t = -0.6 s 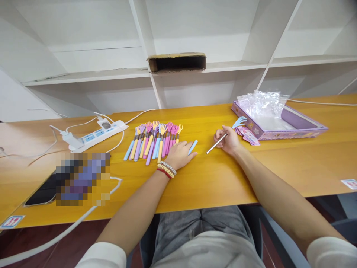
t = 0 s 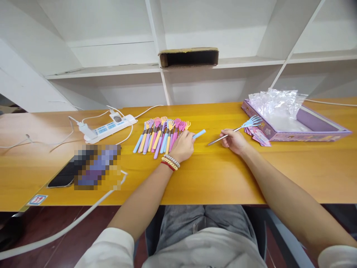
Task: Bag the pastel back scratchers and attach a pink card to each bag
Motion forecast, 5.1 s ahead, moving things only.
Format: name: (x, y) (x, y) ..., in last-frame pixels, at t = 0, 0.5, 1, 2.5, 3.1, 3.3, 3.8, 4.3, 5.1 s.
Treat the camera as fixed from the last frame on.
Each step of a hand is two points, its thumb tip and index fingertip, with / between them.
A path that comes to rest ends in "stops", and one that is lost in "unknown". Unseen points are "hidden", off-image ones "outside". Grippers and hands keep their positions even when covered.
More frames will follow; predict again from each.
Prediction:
blue back scratcher with metal shaft: (234, 131) (234, 133) (235, 132) (220, 129) (211, 133) (211, 135) stops
light blue scratcher handle: (198, 136) (199, 137) (198, 140) (185, 140) (179, 139) (179, 140) (182, 141) (184, 142) (185, 142)
left hand: (194, 140)/(196, 138) (199, 142)/(199, 139) (200, 143)/(197, 143) (195, 138)/(195, 139) (187, 139)/(187, 137) (187, 140)/(187, 138) (191, 142)/(190, 141) (194, 143)/(192, 143) (195, 144)/(193, 144)
right hand: (222, 131)/(222, 136) (222, 135)/(214, 136) (228, 131)/(220, 134) (228, 125)/(225, 128) (224, 131)/(227, 134) (225, 130)/(227, 139) (225, 131)/(229, 139) (222, 131)/(227, 138) (221, 131)/(226, 137)

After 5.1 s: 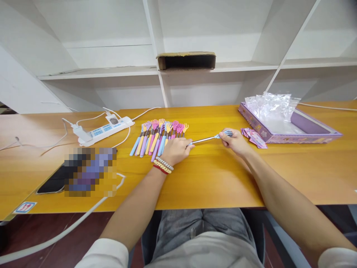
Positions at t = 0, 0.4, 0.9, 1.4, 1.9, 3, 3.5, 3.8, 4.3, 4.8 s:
light blue scratcher handle: (183, 144) (182, 146) (183, 146) (184, 147) (184, 147) (185, 148) (185, 149) (185, 148) (190, 141) (191, 146)
right hand: (219, 134)/(223, 139) (216, 135)/(220, 140) (214, 138)/(217, 142) (213, 139)/(216, 142) (213, 139)/(216, 141) (210, 138)/(215, 143) (209, 139)/(214, 143) (210, 139)/(214, 142) (219, 134)/(219, 140) (214, 142)/(216, 145)

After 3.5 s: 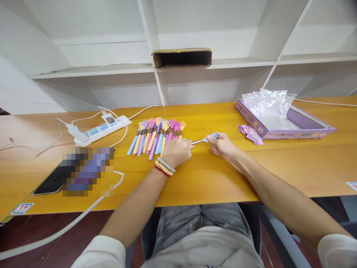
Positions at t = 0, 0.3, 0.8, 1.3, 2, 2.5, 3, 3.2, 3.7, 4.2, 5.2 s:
blue back scratcher with metal shaft: (204, 140) (205, 139) (209, 137) (208, 141) (208, 140) (207, 140) (207, 141) (206, 140) (203, 127) (150, 124) (149, 130)
light blue scratcher handle: (182, 147) (182, 146) (187, 139) (188, 144) (190, 143) (189, 143) (188, 144) (188, 143) (183, 137) (143, 137) (144, 149)
left hand: (191, 147)/(189, 147) (191, 147)/(190, 146) (186, 143)/(187, 143) (190, 145)/(187, 151) (190, 142)/(186, 152) (191, 143)/(184, 153) (191, 144)/(187, 151) (191, 143)/(188, 151) (180, 137)/(179, 143) (149, 135)/(143, 138) (181, 251)/(179, 240)
right hand: (205, 136)/(211, 141) (206, 137)/(211, 140) (216, 132)/(216, 137) (211, 139)/(213, 143) (210, 138)/(213, 140) (209, 139)/(212, 141) (209, 140)/(212, 141) (208, 139)/(212, 141) (222, 125)/(215, 127) (216, 128)/(212, 132) (227, 224)/(236, 231)

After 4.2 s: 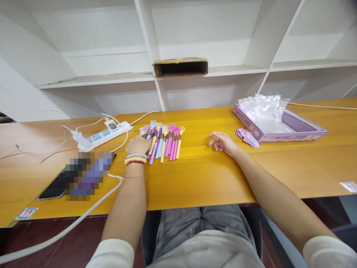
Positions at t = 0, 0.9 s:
light blue scratcher handle: (144, 141) (146, 153)
left hand: (150, 140)/(145, 142) (182, 255)/(180, 244)
right hand: (214, 132)/(210, 136) (227, 228)/(236, 235)

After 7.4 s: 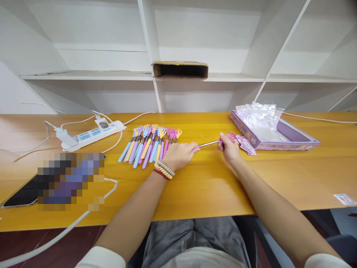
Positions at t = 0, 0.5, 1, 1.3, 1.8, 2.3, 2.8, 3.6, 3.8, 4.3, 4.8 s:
pink telescopic back scratcher: (206, 144) (205, 134) (206, 137) (205, 144) (206, 139) (204, 135) (205, 137) (196, 137) (197, 135) (202, 143) (199, 147)
left hand: (197, 149)/(194, 149) (159, 135)/(159, 134) (168, 139)/(158, 143) (193, 145)/(181, 150) (186, 142)/(175, 149) (137, 132)/(138, 142) (123, 133)/(126, 140) (116, 131)/(119, 134) (140, 129)/(142, 135) (193, 144)/(182, 150) (195, 150)/(192, 150)
right hand: (221, 133)/(223, 143) (267, 127)/(268, 136) unknown

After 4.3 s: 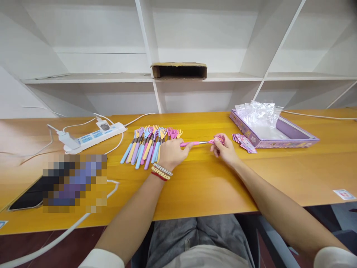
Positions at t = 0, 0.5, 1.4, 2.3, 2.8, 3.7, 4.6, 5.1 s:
pink telescopic back scratcher: (202, 142) (200, 146) (204, 129) (204, 136) (197, 148) (190, 146) (193, 149) (190, 146)
clear plastic bag: hidden hidden hidden hidden hidden (267, 129) (267, 128) (219, 117)
left hand: (193, 143)/(183, 150) (195, 150)/(192, 149) (139, 132)/(141, 130) (165, 134)/(162, 138) (202, 152)/(198, 150) (192, 148)/(192, 146) (194, 151)/(194, 151) (193, 148)/(192, 140)
right hand: (215, 137)/(216, 138) (213, 138)/(213, 137) (281, 123)/(275, 125) (245, 128)/(244, 130) (205, 145)/(204, 140) (260, 134)/(270, 138) (281, 130)/(272, 129) (233, 131)/(235, 126)

